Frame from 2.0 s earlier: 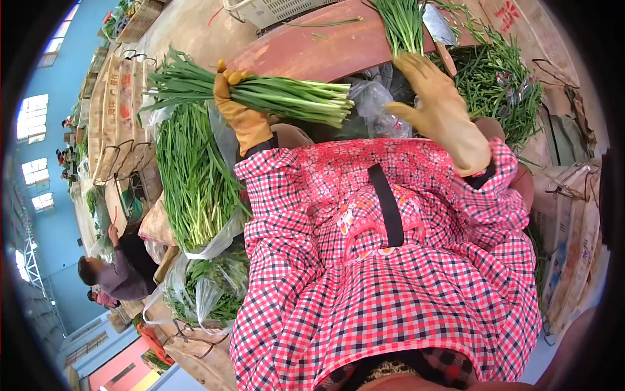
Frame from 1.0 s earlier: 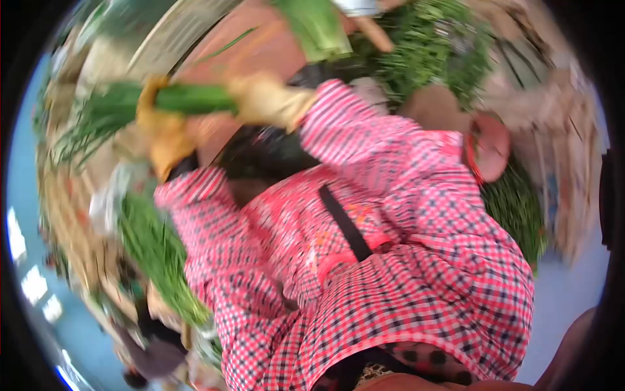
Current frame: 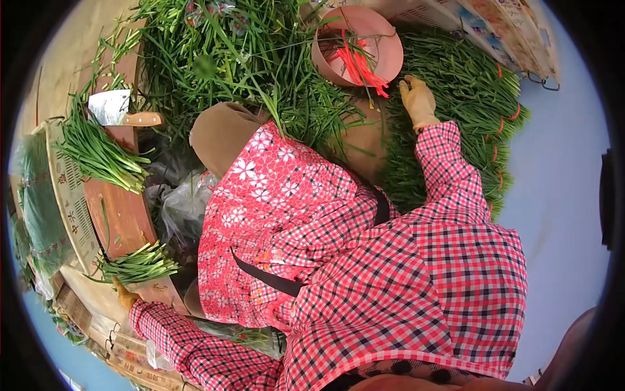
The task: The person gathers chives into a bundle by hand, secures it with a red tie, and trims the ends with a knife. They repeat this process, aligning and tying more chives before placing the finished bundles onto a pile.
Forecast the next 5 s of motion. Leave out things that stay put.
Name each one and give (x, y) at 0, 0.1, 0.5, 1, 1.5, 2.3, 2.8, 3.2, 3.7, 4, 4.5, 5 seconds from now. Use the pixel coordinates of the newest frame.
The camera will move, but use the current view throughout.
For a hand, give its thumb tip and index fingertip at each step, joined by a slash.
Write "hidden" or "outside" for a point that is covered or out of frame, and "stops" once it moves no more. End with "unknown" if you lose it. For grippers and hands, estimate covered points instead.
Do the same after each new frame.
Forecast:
red plastic tie: hidden hidden hidden hidden hidden (191, 353) (197, 352) (197, 353) (183, 342) (185, 344) (191, 345) (197, 345)
left hand: (127, 290)/(113, 275) (126, 292)/(113, 279) (139, 298)/(135, 293) (183, 323)/(180, 320) (187, 326)/(184, 314) (195, 359)/(193, 352) (212, 365)/(215, 356) (217, 364)/(216, 355) (233, 337)/(237, 332) (246, 339)/(251, 333) (220, 372)/(217, 364) (188, 345)/(190, 337)
right hand: (399, 79)/(406, 79) (396, 72)/(403, 77) (355, 54)/(360, 55) (272, 13)/(274, 8) (94, 91)/(85, 73) (217, 333)/(210, 333) (178, 350)/(180, 339) (170, 351)/(171, 342) (161, 342)/(160, 333) (161, 342)/(159, 333) (194, 375)/(198, 371) (165, 350)/(166, 345)

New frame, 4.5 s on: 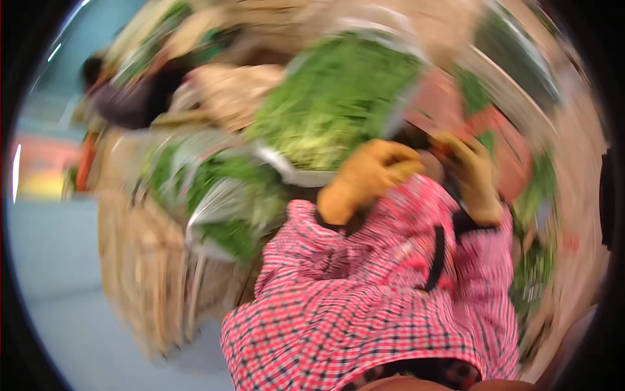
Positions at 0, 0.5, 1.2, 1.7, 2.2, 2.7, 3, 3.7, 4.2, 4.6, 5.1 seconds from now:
red plastic tie: (462, 178) (457, 181) (458, 160) (414, 118) (393, 125) (404, 73) (401, 130) (367, 32) (380, 76) (451, 103) (517, 149)
left hand: (416, 170)/(416, 167) (466, 179)/(461, 181) (470, 132)/(467, 134) (416, 99)/(413, 104) (397, 116)/(394, 119) (411, 75)/(410, 76) (421, 108)/(417, 106) (375, 31)/(376, 37) (388, 62)/(394, 61) (460, 89)/(458, 92) (485, 115)/(485, 97)
right hand: (455, 143)/(438, 138) (488, 153)/(478, 146) (479, 189)/(494, 164) (408, 162)/(407, 151) (406, 43)/(392, 57) (395, 183)/(396, 178) (425, 124)/(418, 113) (422, 186)/(423, 182) (442, 171)/(437, 169) (469, 163)/(481, 140) (511, 165)/(507, 166)

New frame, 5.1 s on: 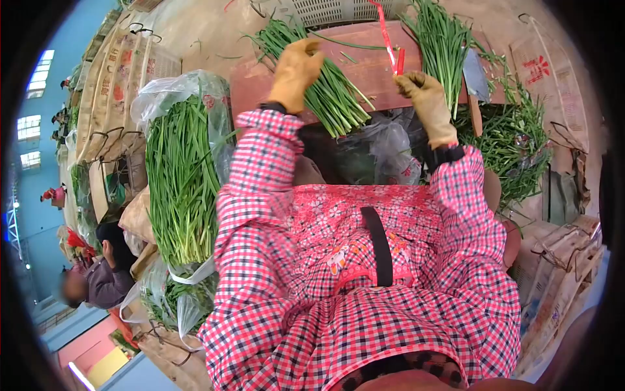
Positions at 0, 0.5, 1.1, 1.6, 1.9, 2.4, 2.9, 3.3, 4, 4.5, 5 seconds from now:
bunch of green chives: (320, 83) (305, 72) (295, 79) (295, 85) (296, 86) (295, 85) (296, 84) (298, 85) (291, 86) (289, 80) (253, 97)
red plastic tie: (391, 54) (380, 65) stops
cleaver with wooden handle: (475, 85) (475, 85) (475, 85) (468, 84) (483, 91) (394, 90) (389, 84) (371, 88) (468, 81) (470, 72) (466, 72)
left hand: (327, 55)/(313, 37) (316, 101)/(348, 69) (333, 111)/(345, 69) (330, 100)/(326, 80) (329, 104)/(334, 66) (334, 100)/(330, 73) (335, 98)/(328, 79) (337, 98)/(330, 80) (325, 100)/(328, 82) (327, 81)/(323, 65) (275, 78)/(279, 56)
right hand: (398, 78)/(397, 80) (365, 98)/(391, 73) (350, 95)/(347, 85) (456, 114)/(470, 108) (479, 111)/(482, 102) (398, 129)/(390, 139) (377, 134)/(374, 131) (368, 133)/(371, 134) (460, 86)/(466, 86) (469, 93)/(483, 94) (275, 162)/(281, 103)

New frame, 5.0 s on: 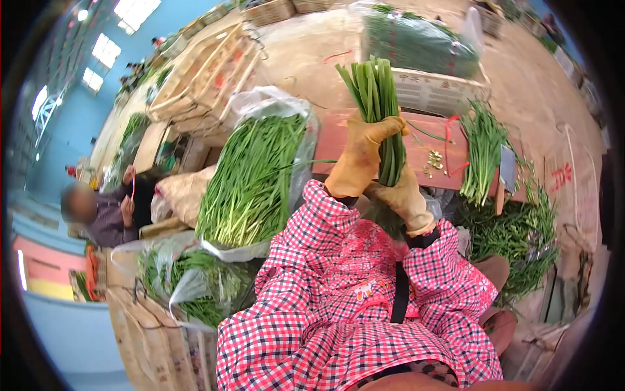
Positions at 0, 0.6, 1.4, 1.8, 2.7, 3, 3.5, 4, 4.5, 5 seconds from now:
bunch of green chives: (382, 132) (416, 153) (339, 131) (347, 162) (352, 212) (347, 214) (321, 200) (312, 201) (309, 216) (307, 210)
left hand: (399, 128)/(402, 116) (417, 200)/(423, 192) (366, 151)/(366, 129) (359, 182)/(360, 160) (342, 209)/(349, 202) (335, 211)/(343, 203) (312, 208)/(315, 191) (303, 204)/(304, 187) (313, 208)/(312, 202) (304, 209)/(304, 199)
right hand: (363, 184)/(380, 148) (424, 170)/(429, 156) (467, 148)/(475, 123) (395, 121)/(403, 66) (431, 217)/(432, 208) (444, 220)/(449, 214) (395, 196)/(391, 173) (406, 169)/(396, 165) (343, 174)/(320, 170) (388, 153)/(374, 148)

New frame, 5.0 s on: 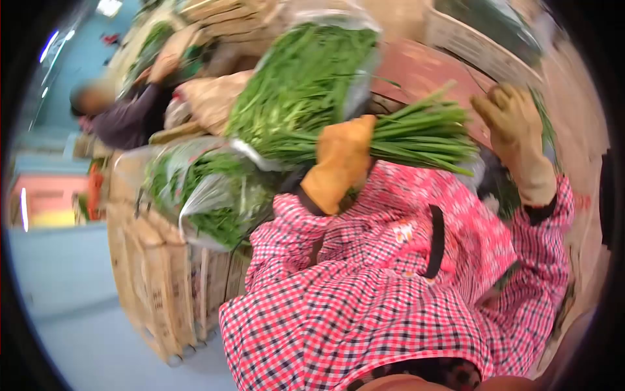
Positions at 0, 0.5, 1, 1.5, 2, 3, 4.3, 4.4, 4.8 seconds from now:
bunch of green chives: (371, 142) (379, 143) (387, 146) (397, 153) (407, 154) (420, 169) (422, 179) (426, 179) (428, 185)
left hand: (367, 139)/(371, 128) (372, 150)/(380, 128) (398, 174)/(405, 155) (409, 181)/(410, 168) (424, 178)/(421, 168) (412, 188)/(411, 179) (424, 207)/(427, 199) stops
right hand: (492, 113)/(480, 101) (508, 181)/(505, 165) (478, 116)/(467, 109) (476, 127)/(479, 116) (457, 127)/(472, 110) (464, 135)/(466, 108) (480, 168)/(483, 162) (484, 173)/(488, 167) (504, 196)/(506, 189)

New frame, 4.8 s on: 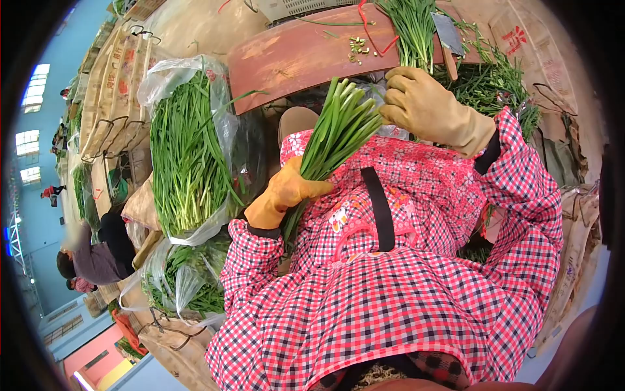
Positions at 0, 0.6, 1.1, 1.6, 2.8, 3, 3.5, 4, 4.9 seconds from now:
bunch of green chives: (316, 166) (270, 174) (296, 177) (342, 177) outside (464, 3) (452, 3) (418, 83) (292, 48)
red plastic tie: (368, 34) (368, 34) (368, 34) (368, 34) (368, 34) (368, 34) (365, 25) (235, 42) (321, 47)
left hand: (330, 188)/(331, 176) (286, 196)/(290, 178) (312, 196)/(322, 186) (352, 205)/(359, 198) outside (362, 32)/(353, 13) (376, 48)/(372, 44) (252, 55)/(249, 53) (318, 77)/(319, 75)
right hand: (393, 115)/(389, 107) (482, 99)/(479, 96) (322, 125)/(277, 121) (369, 123)/(345, 112) (482, 15)/(486, 7) (464, 12)/(462, 16) outside/(439, 0) (492, 67)/(478, 52) (351, 53)/(348, 46)

